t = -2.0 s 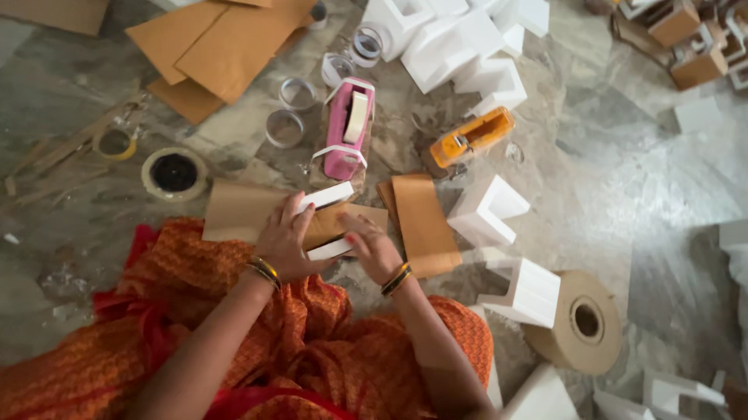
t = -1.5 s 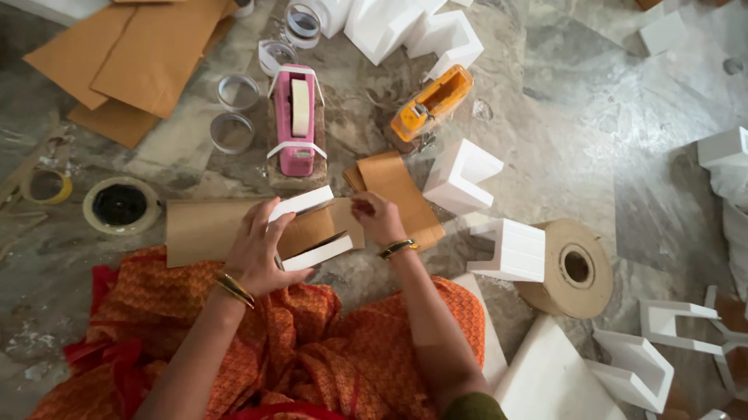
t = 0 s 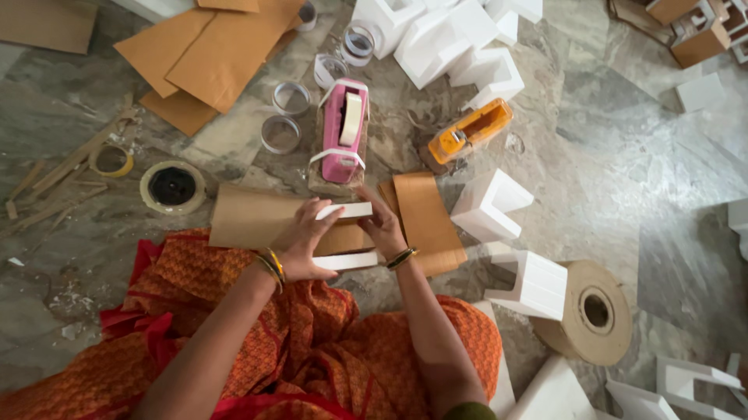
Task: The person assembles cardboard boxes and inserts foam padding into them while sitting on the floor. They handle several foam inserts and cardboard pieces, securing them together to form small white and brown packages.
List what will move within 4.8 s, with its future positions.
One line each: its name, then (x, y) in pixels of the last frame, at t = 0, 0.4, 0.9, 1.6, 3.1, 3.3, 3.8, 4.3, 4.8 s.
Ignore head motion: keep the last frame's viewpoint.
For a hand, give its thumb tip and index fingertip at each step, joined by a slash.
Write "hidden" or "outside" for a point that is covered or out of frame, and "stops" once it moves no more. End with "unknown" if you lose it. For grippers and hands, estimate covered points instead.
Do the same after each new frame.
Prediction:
white foam U-channel lined with cardboard: (344, 237) (337, 233) (341, 232) (345, 245) (328, 243) (330, 245) (333, 255) (330, 261) (319, 263)
folded tan cardboard strip: hidden (325, 297) (330, 302) (335, 307) (324, 310) (328, 310) (339, 315) (338, 324) (323, 328)
left hand: (333, 276)/(340, 206) (324, 215)/(322, 190) (321, 218)/(316, 180) (337, 248)/(317, 198) (323, 163)/(311, 174) (334, 160)/(327, 163) (313, 244)/(292, 212) (314, 229)/(307, 197) (295, 207)/(288, 211)
right hand: (360, 221)/(370, 186) (359, 219)/(356, 198) (361, 225)/(370, 187) (362, 227)/(368, 194) (338, 228)/(335, 207) (333, 228)/(338, 203) (344, 234)/(339, 215) (343, 238)/(341, 220) (339, 239)/(339, 225)

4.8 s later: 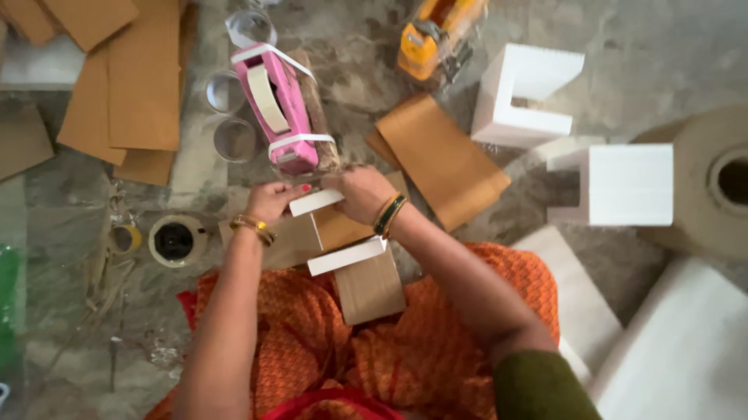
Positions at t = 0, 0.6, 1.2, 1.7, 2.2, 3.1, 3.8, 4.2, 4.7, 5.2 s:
white foam U-channel lined with cardboard: (339, 230) (333, 220) (339, 200) (346, 192) (349, 199) (345, 191) (324, 197) (334, 213) (342, 214) (348, 211)
folded tan cardboard strip: (369, 289) (356, 284) (358, 271) (361, 263) (356, 272) (360, 261) (362, 220) hidden hidden hidden
left hand: (298, 182)/(295, 189) (323, 212)/(307, 171) (320, 196)/(310, 159) (338, 189)/(306, 161) (344, 181)/(325, 160) (342, 174)/(320, 156) (308, 216)/(310, 241) (277, 134)/(273, 138) (318, 157)/(320, 158) (335, 212)/(293, 182)
right hand: (336, 205)/(328, 191) (319, 203)/(304, 176) (322, 112)/(320, 111) (364, 168)/(364, 174) (342, 130)/(349, 133) (400, 198)/(393, 200) (354, 193)/(346, 156) (347, 195)/(321, 172) (342, 191)/(332, 166) (344, 191)/(334, 165)

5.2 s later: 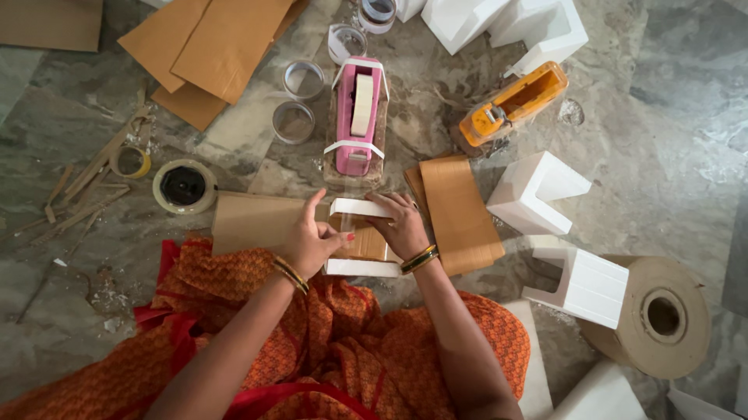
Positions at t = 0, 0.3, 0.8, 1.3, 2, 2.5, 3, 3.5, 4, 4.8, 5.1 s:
white foam U-channel lined with cardboard: (362, 238) (360, 238) (362, 237) (364, 239) (351, 224) (351, 214) (344, 220) (345, 235) (339, 235) (339, 225) (339, 220)
left hand: (349, 234)/(320, 190) (347, 218)/(337, 182) (360, 170)/(350, 178) (360, 192)/(347, 189) (343, 220)/(344, 170) (339, 210)/(342, 168) (356, 207)/(341, 174) (350, 218)/(342, 196) (344, 219)/(334, 197) (326, 255)/(287, 216) (323, 176)/(308, 159)
right hand: (366, 219)/(369, 194) (372, 220)/(369, 195) (369, 220)/(367, 196) (368, 218)/(370, 195) (391, 179)/(389, 166) (382, 179)/(378, 171) (365, 206)/(363, 205) (372, 169)/(371, 169) (360, 191)/(360, 188) (361, 224)/(377, 198) (359, 219)/(372, 193)

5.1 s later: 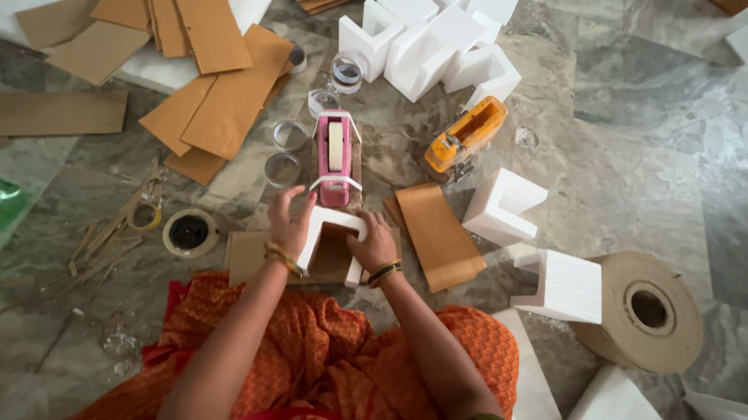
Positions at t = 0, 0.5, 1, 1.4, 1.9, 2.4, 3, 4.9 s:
left hand: (313, 198)/(301, 188) (344, 177)/(333, 180) (346, 238)/(342, 243) (350, 232)/(347, 232) (359, 264)/(360, 262) (350, 201)/(346, 209) (348, 225)/(344, 222) (305, 265)/(298, 272)
right hand: (351, 236)/(361, 212) (349, 232)/(354, 211) (356, 225)/(361, 204) (357, 228)/(357, 207) (361, 241)/(358, 216) (363, 241)/(360, 219) (363, 236)/(359, 214) (388, 255)/(397, 243)

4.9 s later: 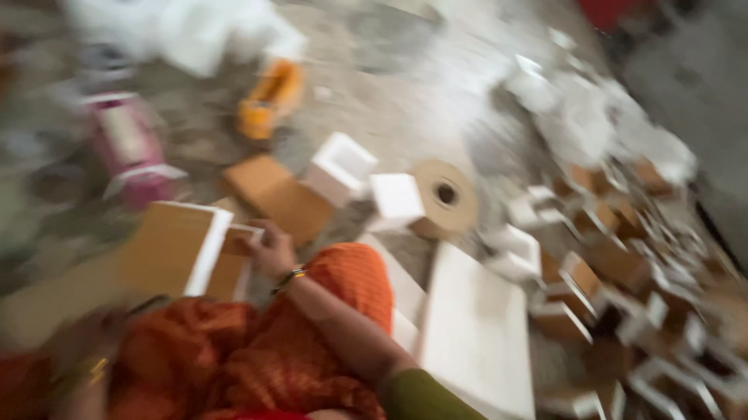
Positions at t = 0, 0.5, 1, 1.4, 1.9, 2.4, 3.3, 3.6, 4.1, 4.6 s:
white foam U-channel lined with cardboard: (193, 251) (204, 280) hidden hidden hidden hidden hidden hidden hidden hidden
plain white foam U-channel: (340, 168) (340, 168) (340, 168) (340, 168) (340, 168) (348, 162) (178, 271) (192, 240) (202, 226) (159, 238)
long tan cardboard strip: (64, 297) (64, 297) (64, 297) (64, 297) (64, 297) (64, 297) (64, 297) (108, 283) (84, 285) (58, 310)
right hand: (245, 241)/(251, 227) (218, 270)/(218, 253) (590, 258)/(583, 247) (358, 187)/(352, 179) (294, 232)/(303, 180) (349, 180)/(360, 156) (214, 262)/(207, 203) (242, 237)/(234, 185) (247, 225)/(244, 174) (213, 231)/(200, 178)

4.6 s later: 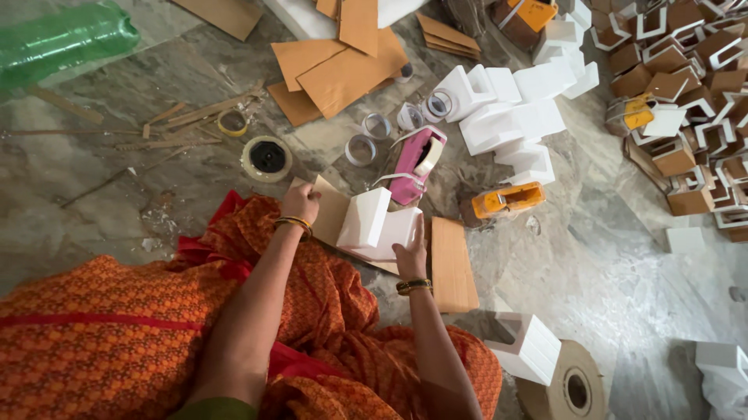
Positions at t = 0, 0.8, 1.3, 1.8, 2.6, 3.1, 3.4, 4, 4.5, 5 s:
plain white foam U-channel: (380, 226) (374, 227) (377, 230) (395, 219) (401, 232) (378, 228) (369, 236) (370, 237) (370, 242) (392, 229)
long tan cardboard strip: (337, 222) (330, 203) stops
orange-brown cardboard liner: (452, 265) (452, 265) (452, 265) (452, 265) (453, 265) (402, 238) (400, 241) (404, 240) (400, 238) (391, 230)
left hand: (317, 192)/(314, 190) (355, 222)/(343, 214) (355, 223)/(342, 215) (380, 259)/(376, 199) (361, 266)/(392, 211) (380, 263)/(384, 192) (369, 264)/(383, 229) (371, 264)/(383, 232) (369, 269)/(375, 235) (372, 274)/(372, 228)
right hand: (396, 248)/(422, 214) (418, 257)/(432, 252) (405, 256)/(398, 242) (402, 266)/(394, 242) (427, 286)/(468, 261) (377, 276)/(406, 234) (378, 276)/(402, 237) (394, 296)/(401, 262) (413, 276)/(394, 254) (373, 249)/(386, 261)

